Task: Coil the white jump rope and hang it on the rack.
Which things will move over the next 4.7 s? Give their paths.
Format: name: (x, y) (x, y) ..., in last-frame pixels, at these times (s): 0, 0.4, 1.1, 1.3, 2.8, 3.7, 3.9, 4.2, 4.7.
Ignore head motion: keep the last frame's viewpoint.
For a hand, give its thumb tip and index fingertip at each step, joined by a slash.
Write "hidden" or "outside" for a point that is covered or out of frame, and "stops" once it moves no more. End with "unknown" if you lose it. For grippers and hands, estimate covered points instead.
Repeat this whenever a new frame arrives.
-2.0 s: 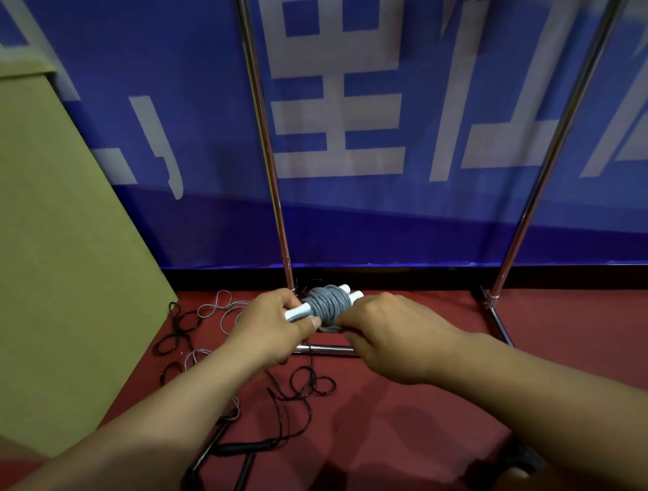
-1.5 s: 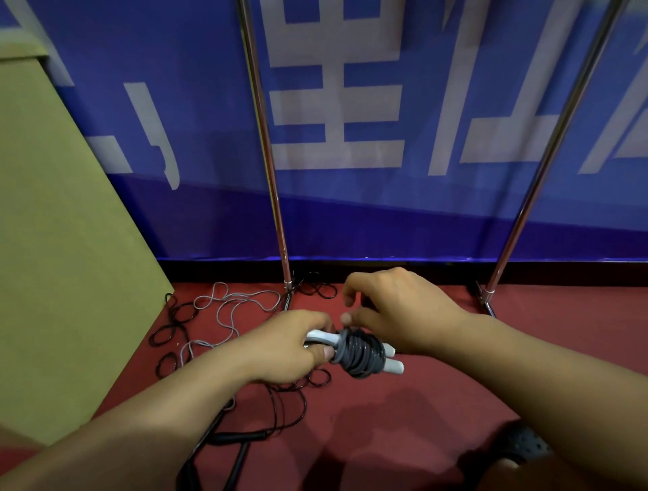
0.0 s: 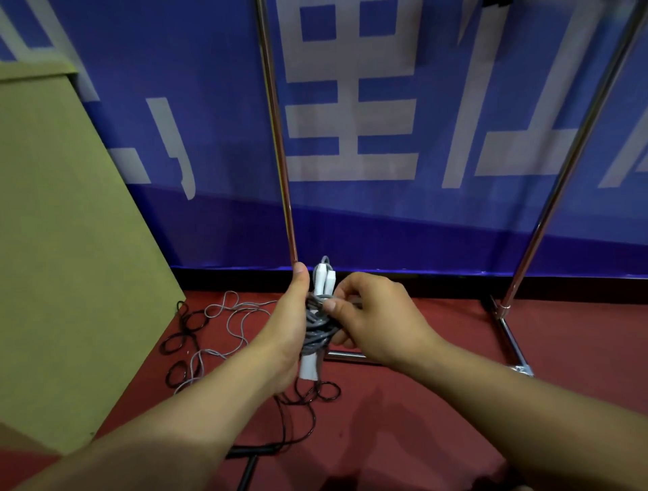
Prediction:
white-handled jump rope with gray cord: (317, 326) (319, 329) (323, 335) (328, 336) (329, 333) (360, 316) (371, 272) (372, 140) outside
left hand: (302, 261)/(358, 300) (327, 259)/(352, 309) (348, 277)/(359, 300) (353, 288)/(357, 302) (355, 281)/(356, 310) (382, 246)/(372, 292) (395, 192)/(391, 252) (384, 34)/(390, 94) outside
right hand: (326, 301)/(334, 308) (338, 286)/(341, 309) (351, 274)/(356, 254) (356, 279)/(357, 266) (357, 264)/(342, 279) (406, 240)/(404, 246) (416, 188)/(409, 188) (417, 22)/(405, 25) outside

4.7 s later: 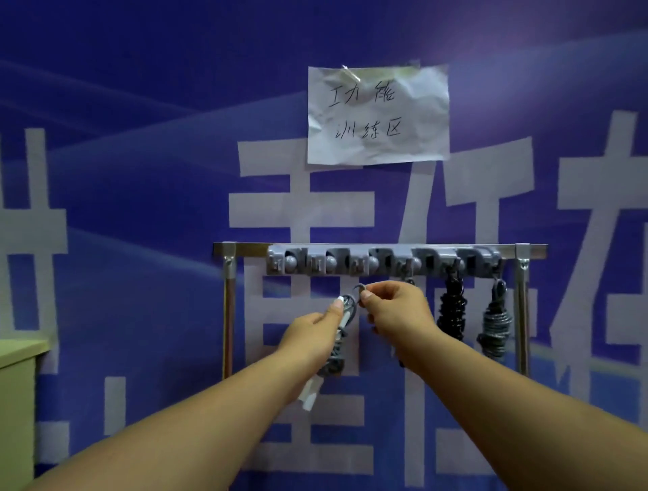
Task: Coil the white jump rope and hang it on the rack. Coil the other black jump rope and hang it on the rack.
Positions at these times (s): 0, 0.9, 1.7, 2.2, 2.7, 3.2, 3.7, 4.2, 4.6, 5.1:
white-handled jump rope with gray cord: (332, 356) (360, 320) stops
left hand: (337, 296)/(340, 325) (335, 346)/(338, 361) outside outside outside outside outside outside outside outside
right hand: (363, 291)/(357, 296) (369, 329)/(364, 334) outside outside outside outside outside outside outside outside

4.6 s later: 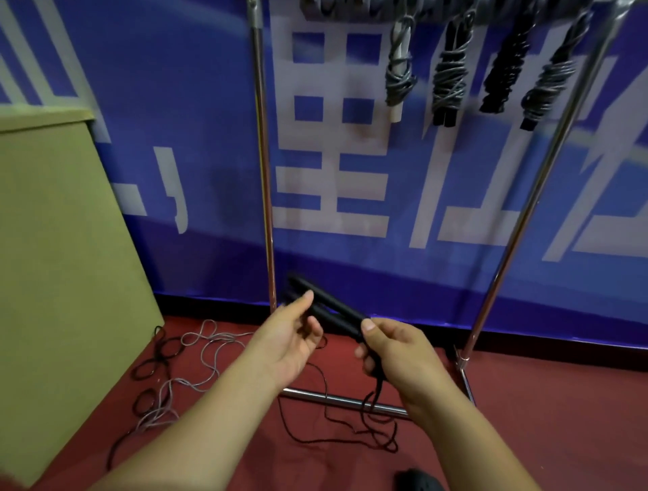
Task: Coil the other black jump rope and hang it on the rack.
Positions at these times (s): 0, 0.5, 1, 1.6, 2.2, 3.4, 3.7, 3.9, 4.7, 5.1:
black jump rope with thick handles: (332, 312) (283, 285) (289, 313) (337, 423) outside outside outside outside (304, 454) (312, 484)
left hand: (318, 295)/(314, 296) (300, 281)/(307, 282) (297, 321)/(295, 330) (347, 431)/(352, 422) outside (389, 489)/outside outside outside (316, 430)/(323, 446) (327, 451)/(319, 459)
right hand: (363, 320)/(352, 336) (322, 321)/(304, 336) (377, 398)/(411, 405) (451, 422)/(462, 436) (408, 449)/(424, 477) (417, 403)/(419, 411) (393, 403)/(392, 402) (387, 413)/(383, 402) (380, 490)/outside outside

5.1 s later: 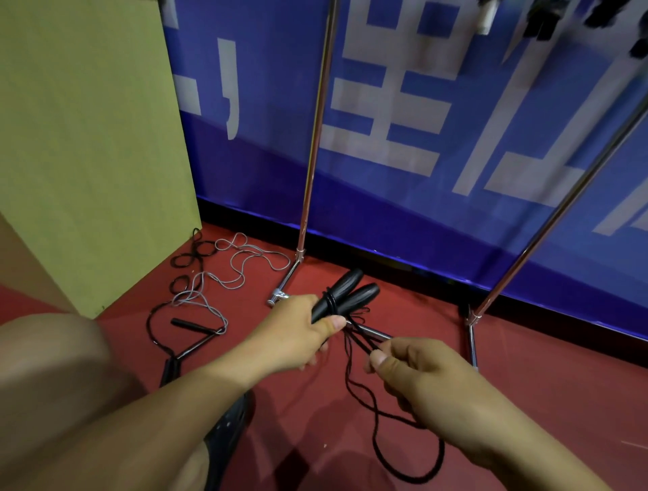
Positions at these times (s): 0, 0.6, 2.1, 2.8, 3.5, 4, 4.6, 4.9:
black jump rope with thick handles: (334, 304) (346, 315) (356, 280) (335, 285) (344, 300) (355, 330) (391, 364) (388, 322)
left hand: (342, 316)/(333, 321) (351, 331)/(345, 319) (365, 289)/(361, 298) (342, 297)/(337, 306) (350, 315)/(339, 315) (354, 352)/(330, 347) (388, 385)/(384, 388) (391, 345)/(384, 346)
right hand: (367, 353)/(377, 382) (396, 312)/(395, 336) (383, 305)/(392, 320) (399, 331)/(396, 331) (369, 339)/(382, 348) (366, 322)/(371, 320) (386, 313)/(384, 312) (371, 297)/(378, 323)

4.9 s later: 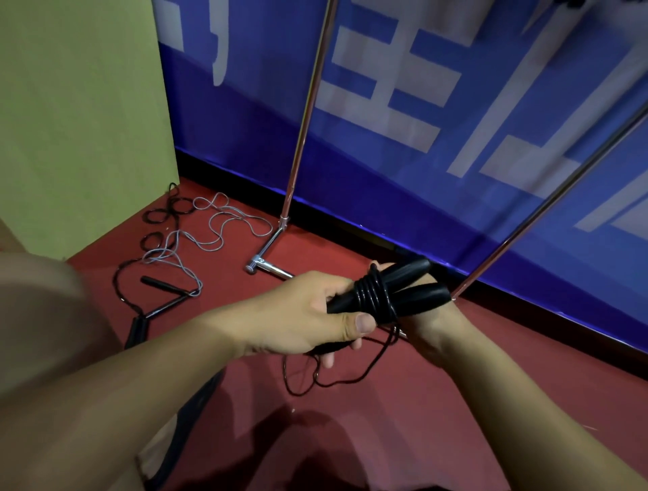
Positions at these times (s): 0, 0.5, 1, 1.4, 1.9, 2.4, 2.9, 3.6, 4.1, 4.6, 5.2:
black jump rope with thick handles: (375, 298) (344, 263) (322, 254) (323, 255) (328, 254) (334, 264) (353, 305) (373, 348) (388, 308) (335, 241) (328, 245)
left hand: (377, 321)/(369, 322) (348, 281)/(341, 290) (323, 268)/(311, 281) (327, 268)/(304, 280) (330, 269)/(301, 279) (338, 279)/(311, 286) (346, 324)/(317, 315) (359, 362)/(332, 357) (370, 344)/(377, 346) (335, 272)/(334, 275) (327, 270)/(312, 273)
right hand: (359, 271)/(363, 297) (375, 270)/(366, 291) (365, 301)/(368, 309) (370, 304)/(371, 312) (376, 291)/(389, 320) (362, 295)/(368, 324) (369, 292)/(381, 295) (380, 328)/(388, 309) (379, 266)/(376, 313) (360, 286)/(353, 303) (342, 306)/(350, 320)

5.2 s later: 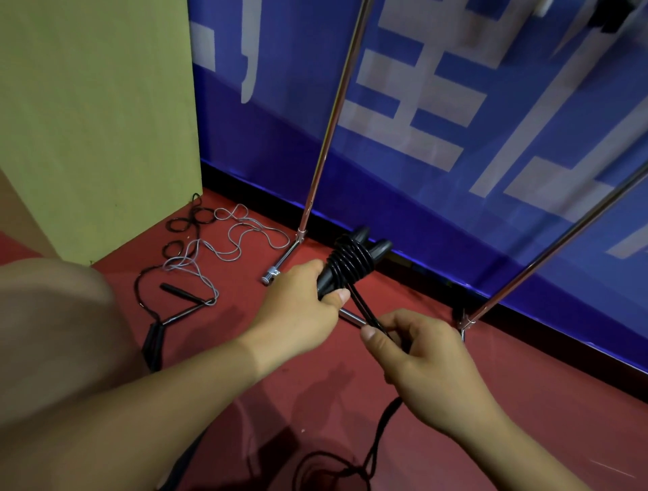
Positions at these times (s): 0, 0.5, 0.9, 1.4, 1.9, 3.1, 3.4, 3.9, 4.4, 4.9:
black jump rope with thick handles: (349, 263) (354, 281) (385, 344) (416, 375) (405, 307) (363, 279) (369, 310) (381, 381) (409, 385) (414, 382)
left hand: (347, 289)/(332, 291) (345, 303)/(329, 303) (362, 361)/(353, 345) (385, 394)/(383, 389) (388, 339)/(388, 329) (354, 304)/(328, 298) (358, 333)/(339, 317) (358, 388)/(354, 373) (382, 394)/(376, 385) (390, 393)/(391, 391)
right hand: (363, 328)/(369, 343) (370, 333)/(376, 347) (392, 316)/(392, 315) (407, 317)/(400, 308) (390, 314)/(393, 329) (379, 336)/(384, 350) (385, 332)/(373, 325) (367, 350)/(388, 336) (391, 324)/(401, 319) (392, 313)/(403, 315)

